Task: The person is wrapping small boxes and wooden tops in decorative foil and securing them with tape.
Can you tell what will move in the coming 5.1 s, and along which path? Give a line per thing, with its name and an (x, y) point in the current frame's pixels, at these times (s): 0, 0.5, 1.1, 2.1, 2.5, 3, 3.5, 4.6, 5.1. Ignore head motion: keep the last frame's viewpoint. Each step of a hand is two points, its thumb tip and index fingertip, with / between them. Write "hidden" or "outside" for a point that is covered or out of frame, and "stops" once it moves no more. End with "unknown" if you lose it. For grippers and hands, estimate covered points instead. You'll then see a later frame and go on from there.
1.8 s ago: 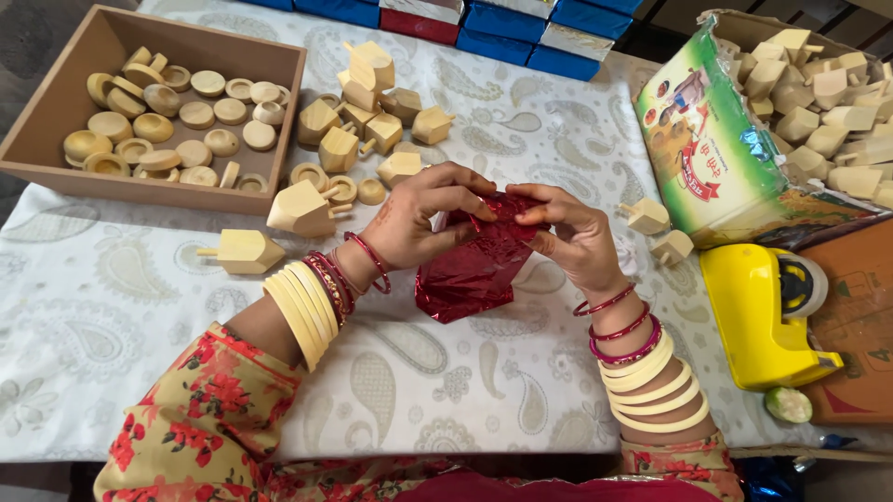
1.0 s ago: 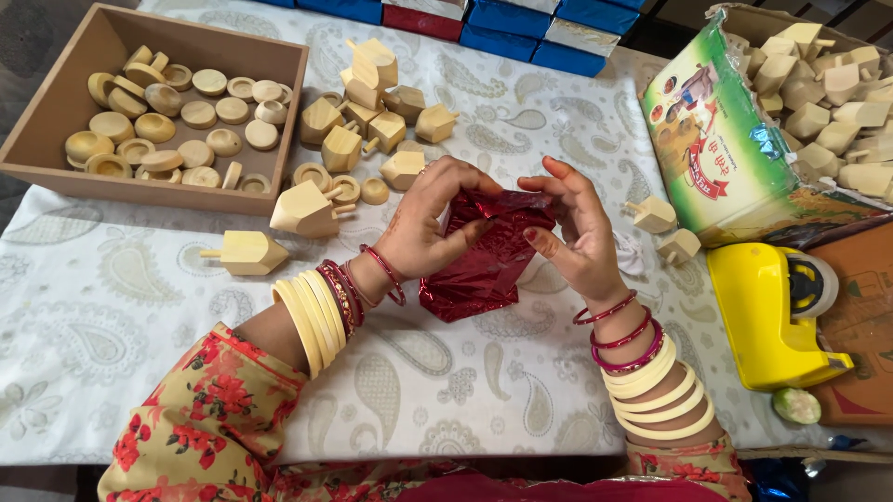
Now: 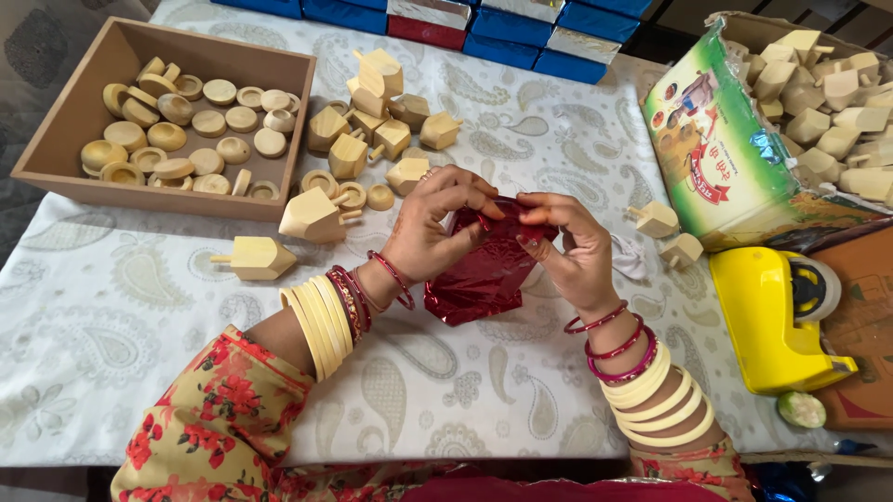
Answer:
small box wrapped in red foil: (483, 262) (485, 261) (486, 259) (486, 246) (486, 245) (481, 246) (469, 232) (477, 222) (482, 220)
left hand: (476, 230)/(491, 214) (470, 239)/(489, 223) (475, 239)/(483, 228) (485, 222)/(475, 196) (486, 227)/(477, 195) (483, 221)/(474, 198) (477, 211)/(468, 184) stops
right hand: (522, 239)/(527, 217) (527, 243)/(527, 233) (532, 253)/(520, 241) (538, 223)/(558, 160) (515, 230)/(536, 174) (544, 216)/(570, 154) (815, 288)/(823, 284) (830, 331)/(838, 324) (811, 360)/(870, 349)

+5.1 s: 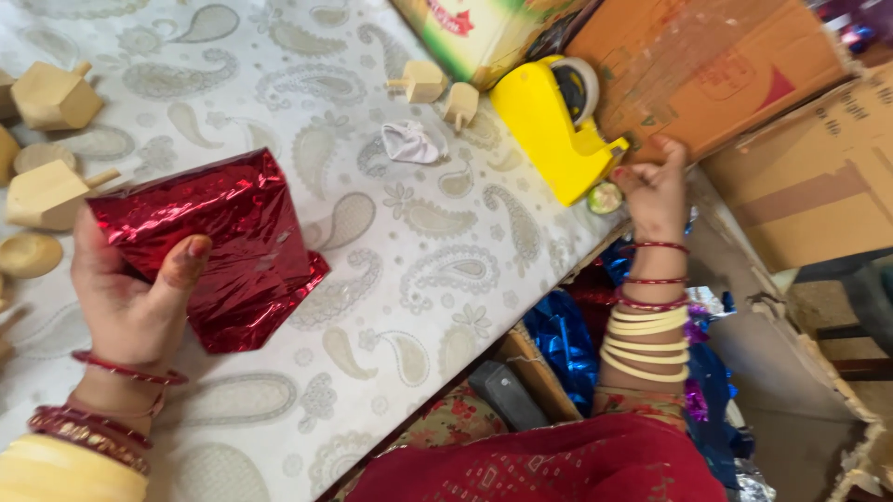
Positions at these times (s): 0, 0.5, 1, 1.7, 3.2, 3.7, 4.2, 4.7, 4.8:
small box wrapped in red foil: (220, 248) (177, 276) (169, 246) (182, 229) (160, 143) (202, 198) (192, 233) (211, 235) (210, 231)
left hand: (194, 242)/(153, 212) (162, 248)/(115, 223) (145, 218)/(84, 206) (171, 222)/(102, 201) (116, 214)/(74, 175) (148, 231)/(99, 183) (143, 214)/(127, 208) (182, 225)/(102, 185) (181, 223)/(113, 188)
right hand: (616, 172)/(651, 139) (555, 193)/(579, 153) (190, 199)/(151, 96) (203, 195)/(193, 91) (276, 128)/(270, 17) (231, 181)/(201, 131) (242, 217)/(188, 138) (259, 175)/(256, 158) (248, 163)/(251, 147)

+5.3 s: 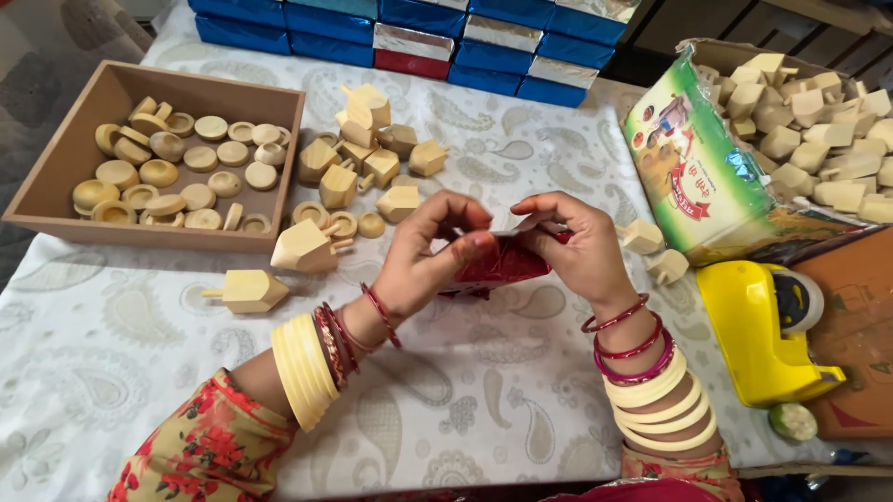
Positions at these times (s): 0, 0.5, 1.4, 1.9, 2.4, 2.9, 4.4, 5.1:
small box wrapped in red foil: (500, 261) (502, 252) (497, 254) (512, 252) (497, 252) (492, 255) (474, 256) (461, 268)
left hand: (486, 247)/(481, 218) (484, 242)/(480, 205) (495, 232)/(489, 207) (495, 251)/(478, 187) (486, 244)/(472, 184) (485, 233)/(472, 195) (452, 239)/(462, 226) (445, 235)/(457, 226)
right hand: (523, 239)/(517, 210) (542, 242)/(551, 204) (518, 251)/(527, 242) (551, 232)/(566, 210) (549, 226)/(533, 217) (538, 236)/(501, 217) (494, 260)/(473, 223) (486, 252)/(492, 233)

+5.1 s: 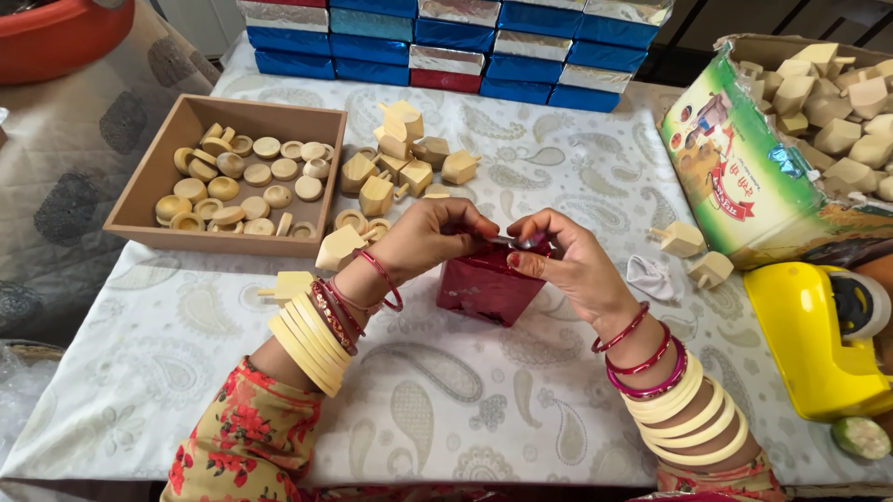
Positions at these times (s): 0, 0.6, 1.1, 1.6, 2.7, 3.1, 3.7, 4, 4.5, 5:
small box wrapped in red foil: (493, 276) (488, 278) (490, 264) (491, 260) (477, 274) (489, 277) (474, 266) (471, 267) (469, 275) (475, 270)
left hand: (477, 245)/(489, 236) (468, 263)/(466, 247) (471, 256)/(470, 236) (484, 268)/(484, 202) (483, 213)/(480, 207) (495, 247)/(498, 211) (415, 203)/(431, 177) (431, 258)/(454, 236) (448, 258)/(450, 240) (467, 269)/(458, 231)
right hand: (516, 260)/(521, 242) (522, 278)/(524, 255) (528, 254)/(530, 207) (535, 242)/(523, 215) (504, 269)/(490, 244) (496, 277)/(483, 249) (504, 265)/(488, 231) (501, 265)/(485, 231) (498, 265)/(490, 242) (504, 264)/(494, 238)

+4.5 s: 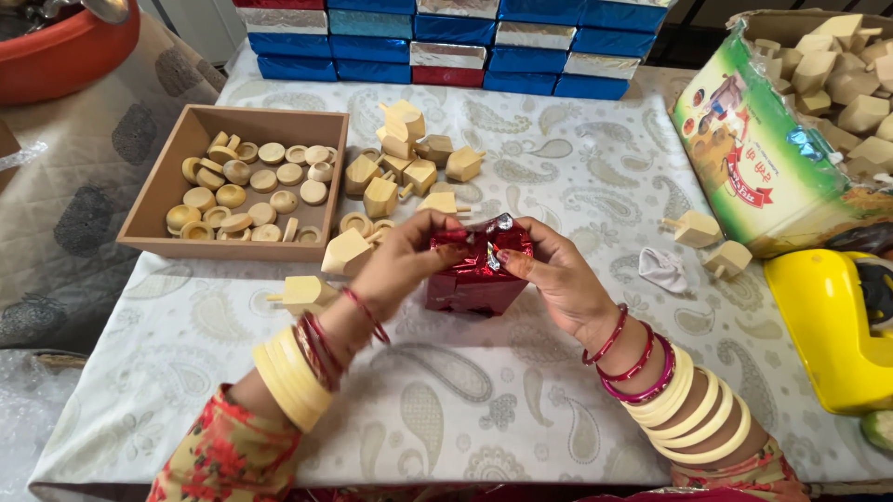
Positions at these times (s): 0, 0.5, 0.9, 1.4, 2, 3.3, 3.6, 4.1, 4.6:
left hand: (457, 253)/(459, 235) (476, 264)/(465, 227) (475, 259)/(461, 222) (473, 258)/(460, 227) (471, 256)/(453, 221) (468, 265)/(453, 229) (469, 264)/(451, 230) (476, 268)/(453, 231) (426, 242)/(444, 206)
right hand: (507, 259)/(498, 236) (513, 257)/(503, 232) (514, 252)/(497, 225) (523, 251)/(503, 221) (524, 240)/(507, 221) (542, 253)/(535, 253) (547, 220)/(539, 202) (497, 268)/(483, 246) (500, 260)/(488, 232)

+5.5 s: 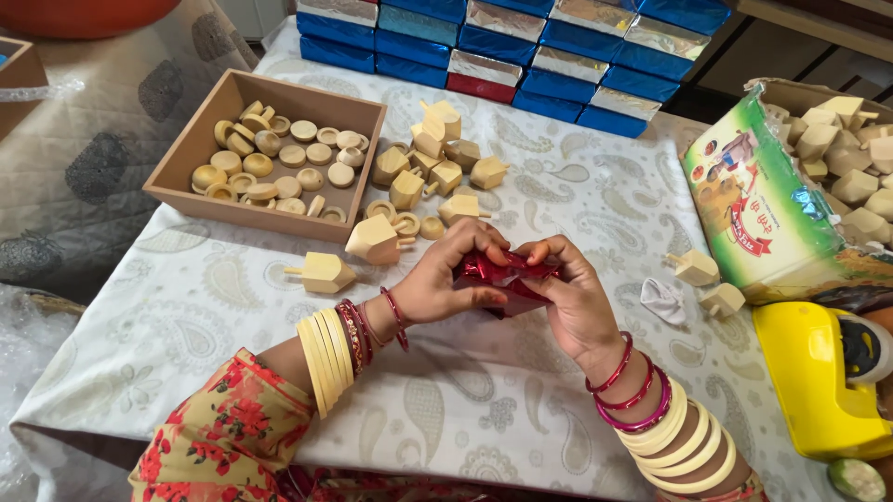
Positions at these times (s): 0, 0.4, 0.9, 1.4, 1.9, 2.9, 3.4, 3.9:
small box wrapped in red foil: (505, 282) (497, 269) (505, 262) (498, 263) (506, 258) (506, 262) (518, 245) (514, 269)
left hand: (496, 296)/(497, 261) (486, 277)/(485, 252) (482, 273)/(488, 260) (494, 284)/(495, 267) (492, 275)/(489, 255) (502, 289)/(483, 223) (464, 253)/(451, 194) (453, 247)/(452, 217)
right hand: (527, 275)/(537, 264) (520, 283)/(526, 264) (525, 279)/(532, 261) (507, 281)/(515, 268) (512, 281)/(506, 278) (517, 285)/(540, 223) (517, 270)/(540, 239) (590, 224)/(575, 210)

